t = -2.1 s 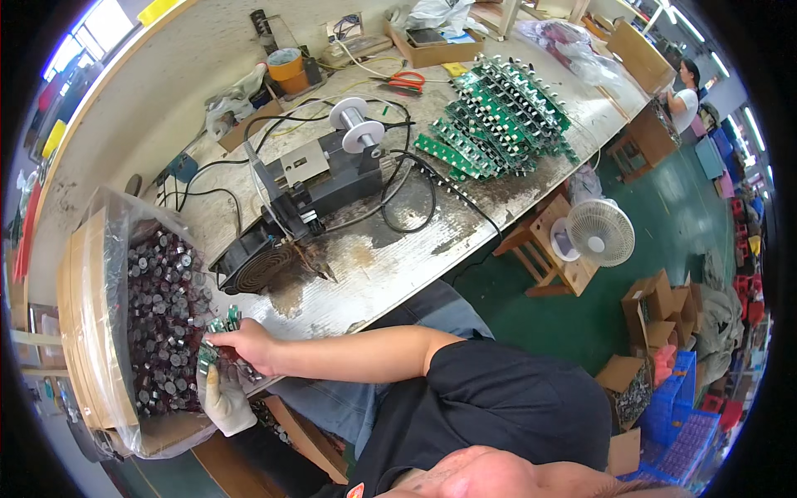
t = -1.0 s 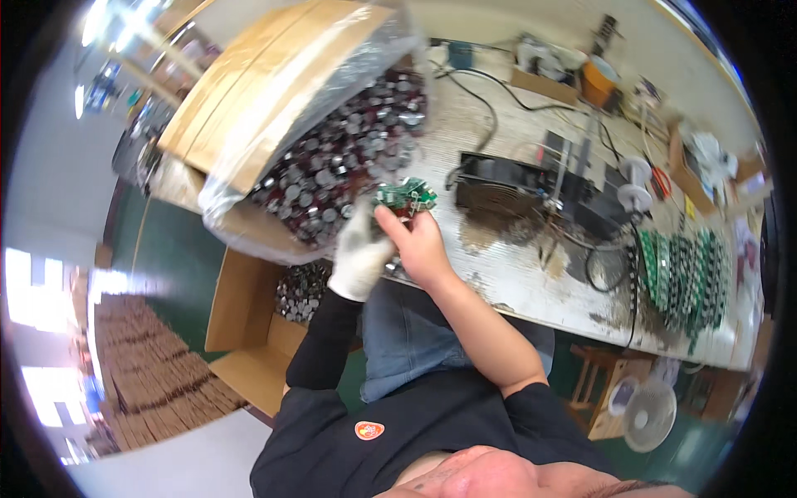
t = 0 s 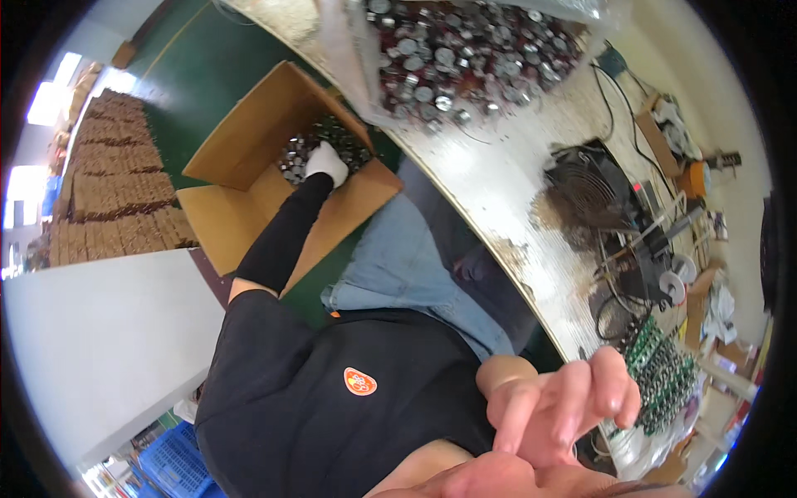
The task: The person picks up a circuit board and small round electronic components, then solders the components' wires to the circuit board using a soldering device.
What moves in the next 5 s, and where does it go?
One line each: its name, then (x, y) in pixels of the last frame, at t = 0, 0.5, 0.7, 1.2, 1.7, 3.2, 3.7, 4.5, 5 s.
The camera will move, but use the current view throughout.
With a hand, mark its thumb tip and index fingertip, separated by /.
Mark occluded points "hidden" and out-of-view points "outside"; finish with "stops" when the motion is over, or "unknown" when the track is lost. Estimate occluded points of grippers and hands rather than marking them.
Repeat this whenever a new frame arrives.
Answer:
green circuit board strip: (645, 339) (645, 339) (645, 339) (645, 339) (645, 339) (564, 304) (567, 315) (560, 322) (561, 321)
left hand: (335, 161)/(325, 150) (443, 152)/(434, 125) (431, 141)/(423, 114) (421, 141)/(416, 131) (473, 151)/(469, 129) (538, 240)/(533, 239) (538, 256)/(537, 256) (547, 260)/(541, 257) (554, 269)/(542, 267)
right hand: (566, 496)/(625, 407) (593, 491)/(624, 447) (555, 480)/(617, 387) (717, 286)/(720, 289) (724, 304)/(725, 306) (566, 320)/(581, 324) (587, 326)/(592, 315) (588, 321)/(604, 323) (584, 319)/(604, 309)

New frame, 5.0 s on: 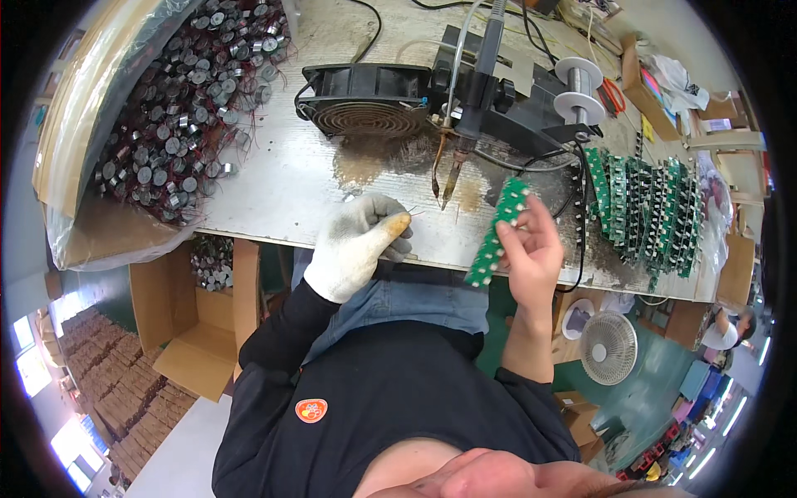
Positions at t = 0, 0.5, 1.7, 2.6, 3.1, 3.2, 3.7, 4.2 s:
green circuit board strip: (497, 232) (439, 257) hidden (439, 261) (436, 258) (444, 254) (464, 229) (464, 229)
left hand: (404, 218)/(401, 218) (420, 214)/(419, 214) (416, 209)/(417, 214) (427, 217)/(419, 220) (424, 213)/(416, 221) (419, 215)/(412, 215) (249, 143)/(236, 133) (261, 168)/(250, 166)
right hand: (501, 227)/(522, 194) (447, 254)/(459, 210) unknown

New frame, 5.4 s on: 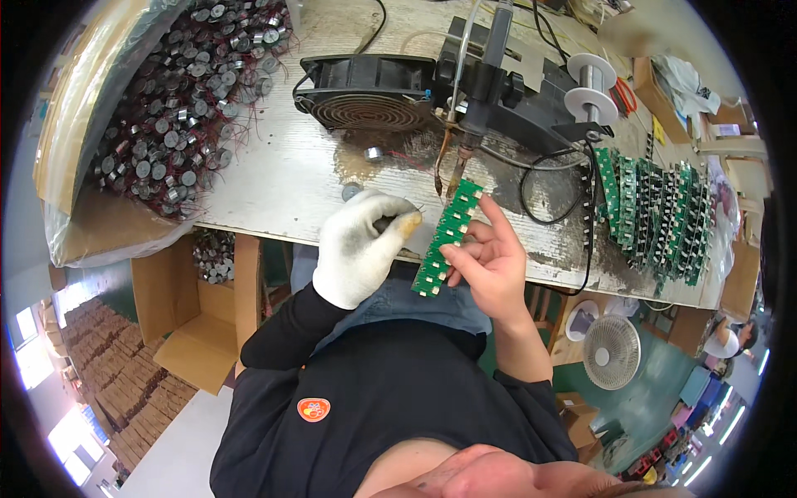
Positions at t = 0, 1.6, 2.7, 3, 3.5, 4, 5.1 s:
round silver wired component: (351, 192) (366, 187) (371, 184) (373, 183) (375, 184) (375, 184) hidden
left hand: (414, 220)/(411, 211) (434, 210)/(435, 218) (436, 206)/(437, 213) (433, 209)/(434, 216) (435, 209)/(435, 219) (430, 216)/(428, 223) (399, 198)/(396, 185)

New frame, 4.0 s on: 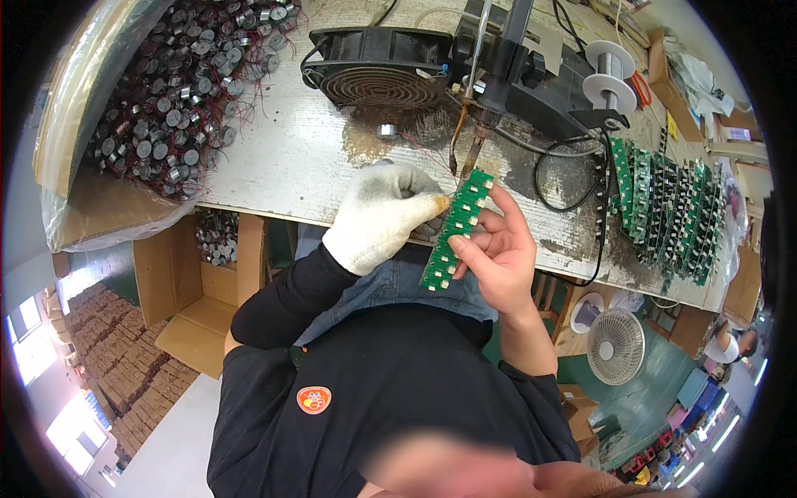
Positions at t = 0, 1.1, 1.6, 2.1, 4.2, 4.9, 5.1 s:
green circuit board strip: (457, 230) (473, 218) (470, 212) (469, 214) hidden (469, 213) (470, 207)
round silver wired component: hidden hidden hidden hidden (305, 107) (330, 138) (338, 148)
left hand: (441, 198)/(438, 205) (409, 178)/(405, 165) (231, 105)/(240, 86) (254, 94)/(255, 88) (290, 113)/(288, 108) (266, 111)/(268, 104) (320, 140)/(325, 131)
right hand: (459, 243)/(483, 181) (472, 228)/(501, 176) stops

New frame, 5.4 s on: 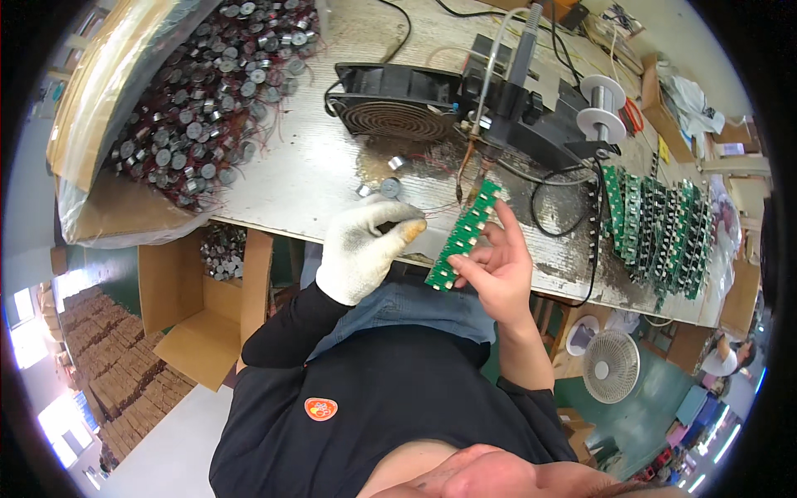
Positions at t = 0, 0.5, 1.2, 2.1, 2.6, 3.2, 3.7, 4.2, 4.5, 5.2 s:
green circuit board strip: (463, 234) (464, 234) (468, 230) (465, 235) (463, 237) (465, 235) (461, 233) (476, 223) stops
round silver wired component: (365, 190) hidden hidden hidden hidden hidden hidden (392, 169) stops
left hand: (417, 228)/(415, 217) (444, 227)/(439, 225) (445, 223)/(440, 225) (446, 222)/(441, 225) (441, 222)/(437, 222) (440, 220)/(439, 219) (437, 218)/(434, 219) (290, 139)/(275, 131) (299, 104)/(273, 121) (303, 134)/(289, 135)

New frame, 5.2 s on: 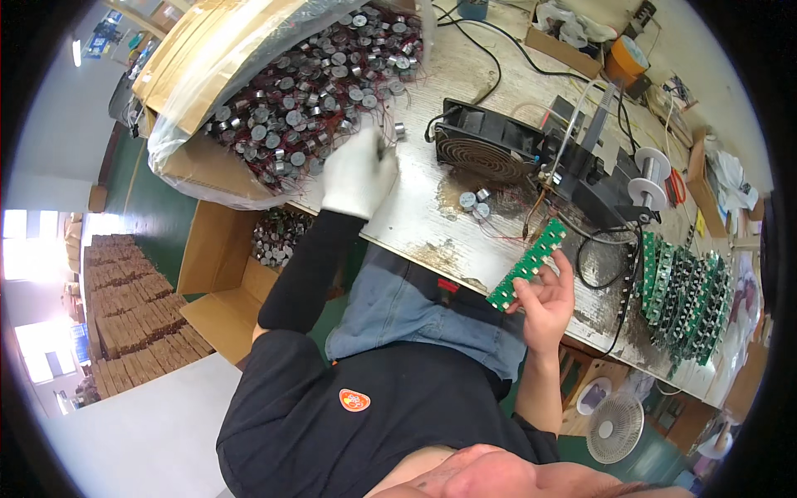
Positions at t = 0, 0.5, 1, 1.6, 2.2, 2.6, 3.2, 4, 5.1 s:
left hand: (391, 150)/(377, 147) (385, 189)/(376, 177) (405, 201)/(408, 190) (483, 254)/(487, 256) (497, 257)/(499, 259) stops

